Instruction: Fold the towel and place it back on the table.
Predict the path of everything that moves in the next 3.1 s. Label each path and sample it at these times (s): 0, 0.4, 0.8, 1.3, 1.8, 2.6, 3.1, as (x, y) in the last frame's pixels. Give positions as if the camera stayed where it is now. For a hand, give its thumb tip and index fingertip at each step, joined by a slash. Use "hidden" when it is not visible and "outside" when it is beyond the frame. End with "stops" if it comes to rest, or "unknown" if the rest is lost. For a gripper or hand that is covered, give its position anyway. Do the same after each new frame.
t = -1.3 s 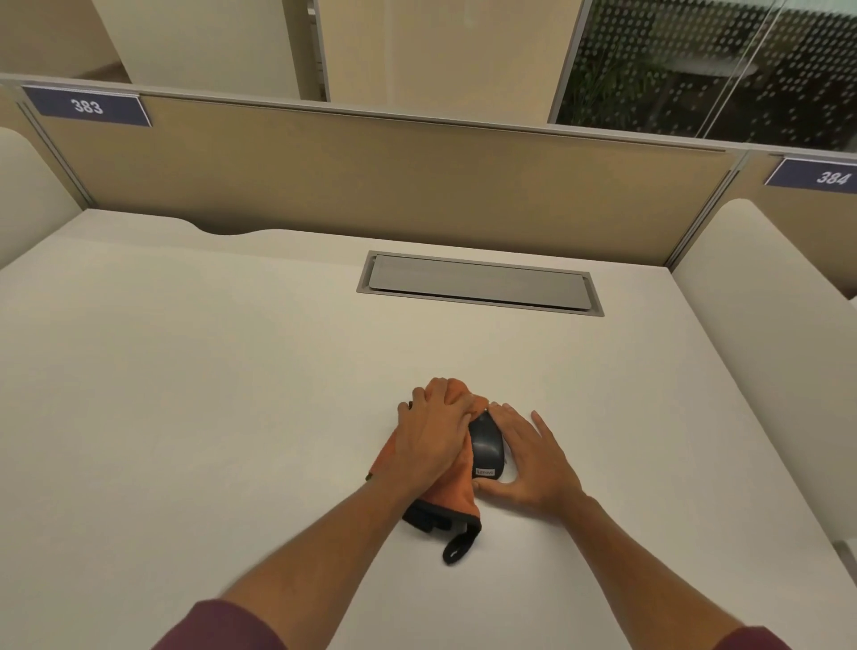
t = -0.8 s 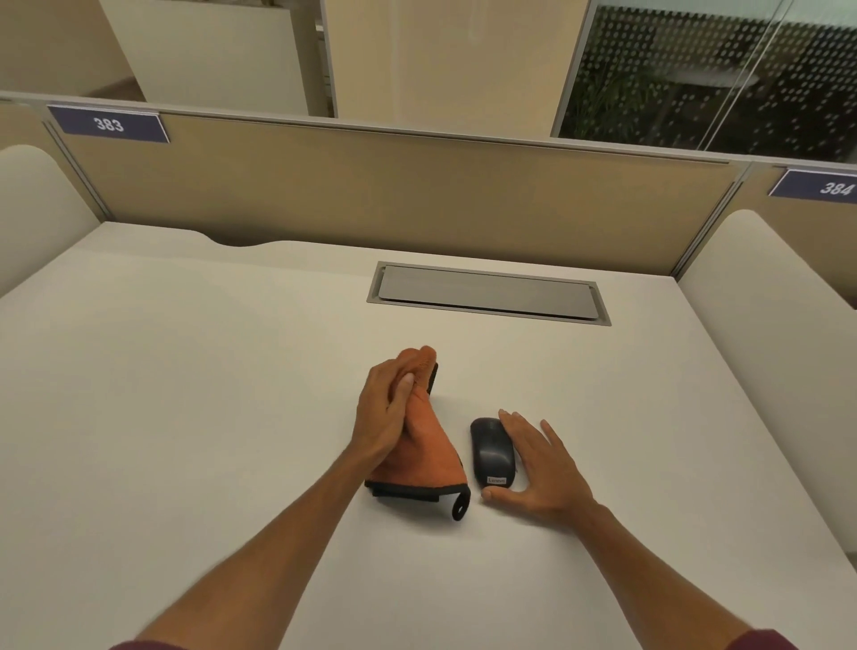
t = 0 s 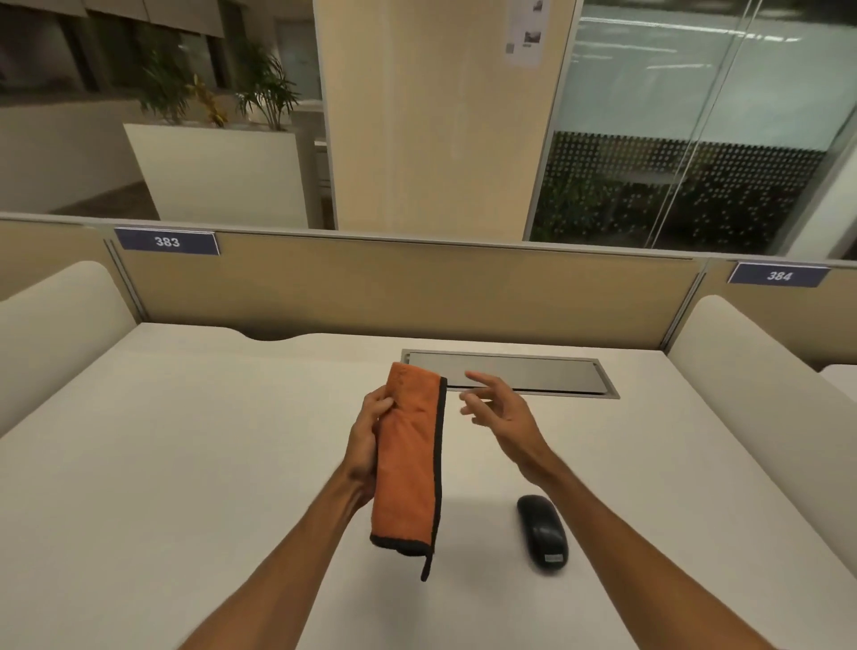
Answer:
orange towel with black trim: (408, 460) (389, 433) (356, 421) (353, 386) (336, 378) (336, 393) (336, 397)
left hand: (391, 400)/(405, 395) (379, 395)/(371, 337) (363, 394)/(352, 343) (327, 367)/(318, 348) (296, 353)/(289, 339) (301, 351)/(302, 344) (315, 342)/(309, 327)
right hand: (465, 401)/(464, 379) (397, 369)/(402, 368) (364, 364)/(362, 354) (400, 355)/(398, 359) (385, 353)/(378, 336) (370, 352)/(368, 341) (376, 339)/(385, 330)

